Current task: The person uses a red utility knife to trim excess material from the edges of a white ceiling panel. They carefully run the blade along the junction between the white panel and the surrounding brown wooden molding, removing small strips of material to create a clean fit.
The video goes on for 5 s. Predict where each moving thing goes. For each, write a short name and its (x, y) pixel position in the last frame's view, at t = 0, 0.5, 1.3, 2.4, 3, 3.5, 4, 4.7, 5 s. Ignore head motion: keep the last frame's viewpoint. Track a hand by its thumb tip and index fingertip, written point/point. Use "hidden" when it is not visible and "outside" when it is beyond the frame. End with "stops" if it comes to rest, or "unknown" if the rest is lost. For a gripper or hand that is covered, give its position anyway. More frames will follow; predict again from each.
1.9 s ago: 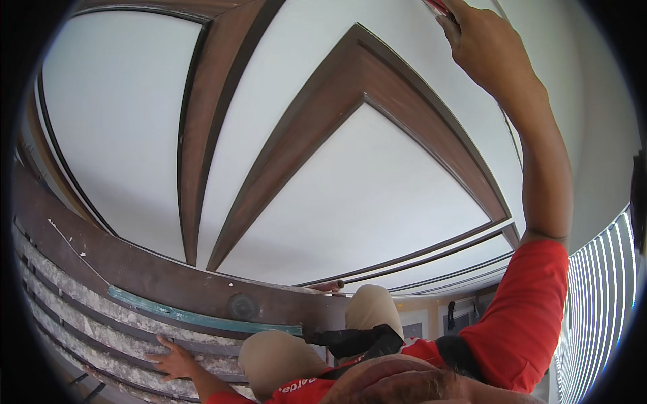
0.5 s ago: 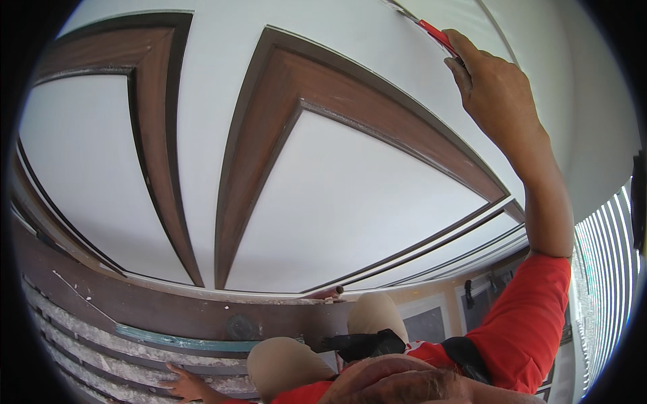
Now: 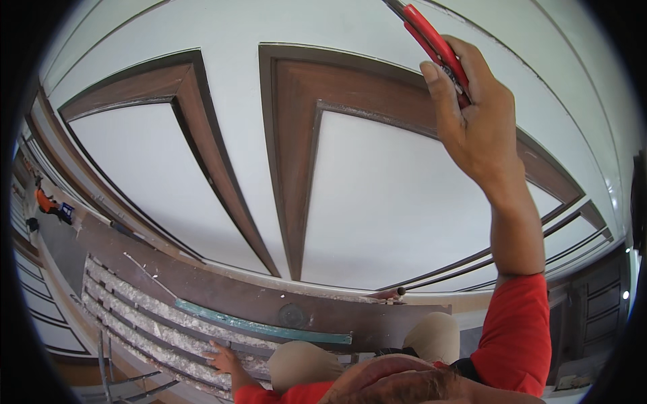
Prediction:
red utility knife: (435, 45) (455, 175) (492, 188) outside outside outside outside outside outside
left hand: (211, 340)/(199, 355) (218, 85)/(205, 55) outside (321, 147)/(300, 126) (303, 151)/(287, 133) (279, 152)/(259, 129) (285, 157)/(261, 130) (285, 170)/(256, 129) (291, 170)/(259, 127)
right hand: (427, 69)/(440, 45) (451, 192)/(447, 174) (488, 205)/(485, 183) outside outside outside outside outside outside

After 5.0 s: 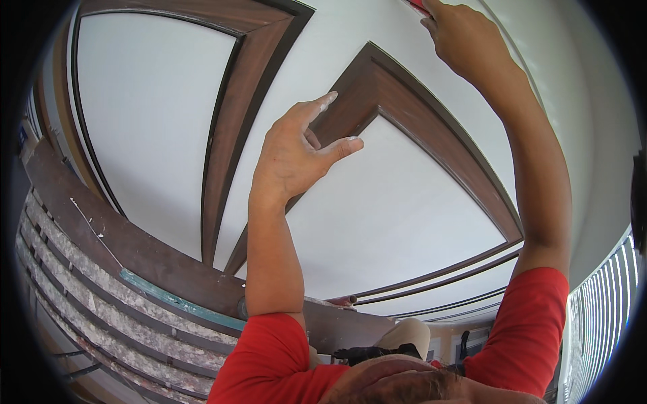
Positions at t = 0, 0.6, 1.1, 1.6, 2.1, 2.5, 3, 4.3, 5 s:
red utility knife: (418, 4) (439, 26) (447, 34) hidden hidden hidden (447, 32) (423, 56) (423, 43)
left hand: (363, 147)/(327, 102) (375, 155)/(339, 100) (387, 164)/(356, 109) (379, 169)/(352, 112) (376, 168)/(348, 112) (388, 182)/(358, 117) (351, 167)/(321, 100) (376, 158)/(333, 89) (384, 165)/(344, 88)
right hand: (433, 24)/(440, 19) (453, 49)/(457, 38) (456, 52)/(458, 35) (429, 19)/(435, 9) (421, 13)/(428, 8) (431, 23)/(435, 15) (462, 55)/(469, 48) (433, 43)/(416, 51) (431, 32)/(413, 36)

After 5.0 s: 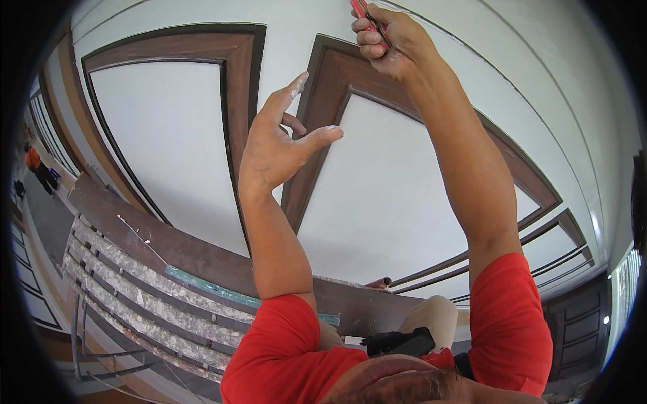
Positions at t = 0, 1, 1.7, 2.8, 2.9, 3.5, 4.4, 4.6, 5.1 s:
red utility knife: (366, 17) (457, 163) (491, 175) hidden hidden hidden outside (336, 2) (321, 6)
left hand: (343, 136)/(302, 81) outside outside (335, 74)/(316, 65) (328, 73)/(309, 65) (278, 69)/(257, 61) (287, 70)/(267, 57) (289, 70)/(271, 57) (298, 74)/(280, 63)
right hand: (368, 5)/(354, 15) (470, 166)/(448, 156) (502, 183)/(482, 170) outside outside outside (355, 16)/outside (347, 23)/(346, 1) (342, 24)/outside

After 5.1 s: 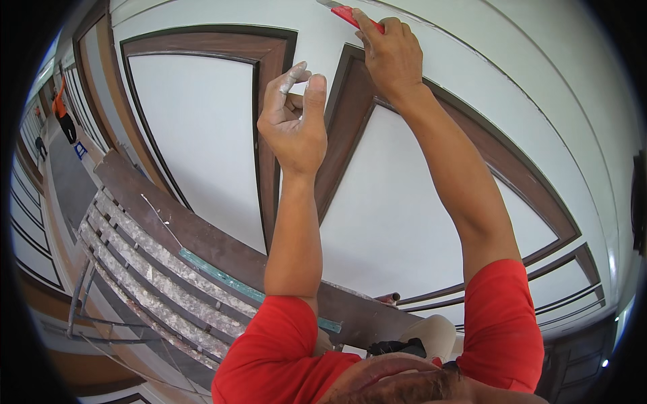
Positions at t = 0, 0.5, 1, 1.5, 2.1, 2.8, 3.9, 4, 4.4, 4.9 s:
red utility knife: (349, 16) (428, 189) (431, 229) (436, 228) (442, 228) (424, 217) hidden hidden hidden outside
left hand: (320, 79)/(306, 68) (322, 44)/(306, 35) outside outside outside (273, 2)/outside (282, 94)/(277, 81) (277, 94)/(272, 81) (267, 95)/(256, 79) (248, 99)/(231, 83)
right hand: (369, 35)/(359, 11) (435, 194)/(422, 185) (436, 235)/(425, 228) unknown

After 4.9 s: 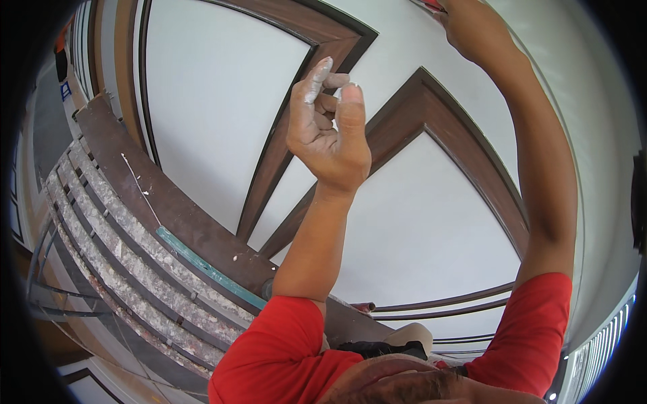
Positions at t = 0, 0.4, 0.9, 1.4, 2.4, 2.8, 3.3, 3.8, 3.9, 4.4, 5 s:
red utility knife: (433, 5) (488, 51) (439, 243) (449, 251) (446, 259) (449, 259) (449, 259) (450, 261) (452, 261) stops
thin white strip of trim material: hidden hidden hidden (422, 12) (499, 90) (383, 278) hidden hidden hidden hidden hidden
left hand: (350, 90)/(328, 61) (348, 78)/(330, 60) (404, 11)/outside (389, 8)/outside (416, 37)/(436, 26) (433, 129)/(431, 105) (467, 57)/(455, 43) (476, 66)/(466, 54) (474, 67)/(463, 56) (474, 65)/(461, 43) (478, 114)/(472, 99)
right hand: (450, 16)/(452, 18) (492, 76)/(499, 59) (442, 254)/(441, 239) (452, 262)/(448, 248) (449, 271)/(445, 257) (451, 271)/(447, 256) (451, 273)/(447, 258) (452, 275)/(449, 260) (454, 275)/(450, 261) stops

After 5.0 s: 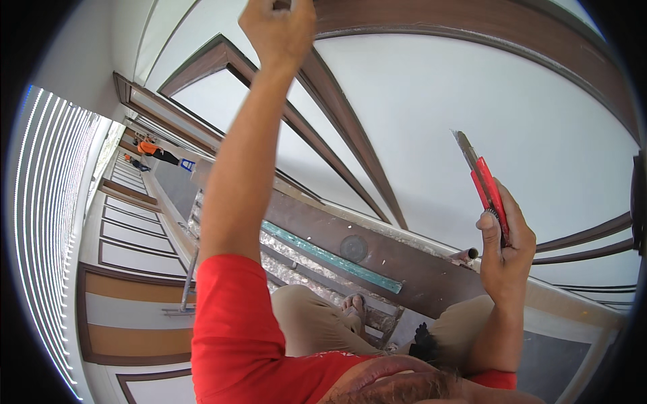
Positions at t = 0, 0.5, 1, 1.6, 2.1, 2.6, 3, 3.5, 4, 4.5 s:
red utility knife: (485, 188) (496, 184) (480, 160) hidden hidden hidden outside hidden hidden outside
left hand: outside (306, 50)/(304, 43) (212, 70)/(223, 56) (179, 105)/(189, 86) (175, 115)/(184, 98) (182, 112)/(191, 94) (176, 124)/(189, 102) (163, 148)/(174, 120) (157, 151)/(167, 124) (166, 144)/(180, 113)
right hand: (485, 212)/(495, 181) (494, 210)/(498, 184) (476, 178)/(483, 150) outside outside outside unknown

